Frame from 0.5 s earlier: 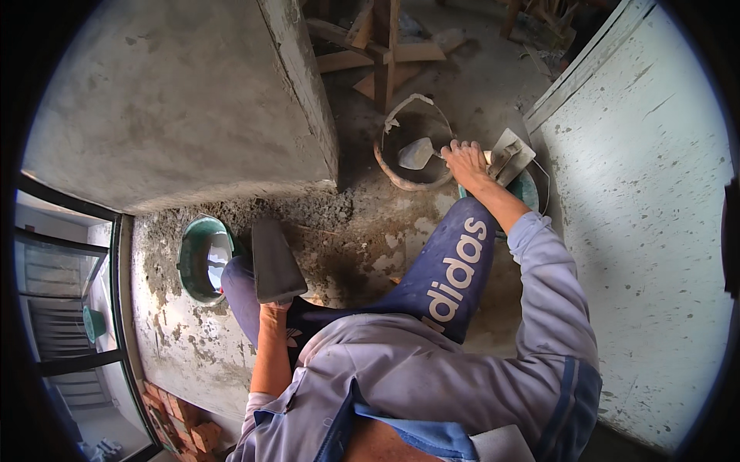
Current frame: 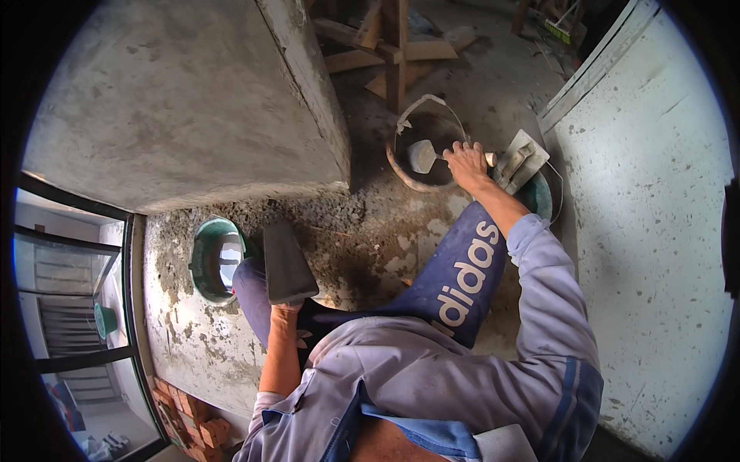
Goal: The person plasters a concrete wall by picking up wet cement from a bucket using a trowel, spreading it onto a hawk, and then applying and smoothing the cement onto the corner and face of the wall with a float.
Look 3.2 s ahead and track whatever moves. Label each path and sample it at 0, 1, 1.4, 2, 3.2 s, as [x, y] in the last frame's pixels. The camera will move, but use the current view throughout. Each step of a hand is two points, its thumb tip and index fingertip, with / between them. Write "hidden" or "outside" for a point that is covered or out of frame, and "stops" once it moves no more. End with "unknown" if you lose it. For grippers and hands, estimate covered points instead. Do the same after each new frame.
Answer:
pointed trowel with wooden handle: [425, 156] [450, 26] outside hidden outside
dark flat plastering float: [288, 266] [301, 250] stops
left hand: [302, 272]/[295, 254] [297, 254]/[300, 244] [290, 250]/[293, 241] [287, 249]/[294, 241] [294, 251]/[299, 242]
right hand: [452, 161]/[452, 158] [451, 77]/[446, 52] outside unknown

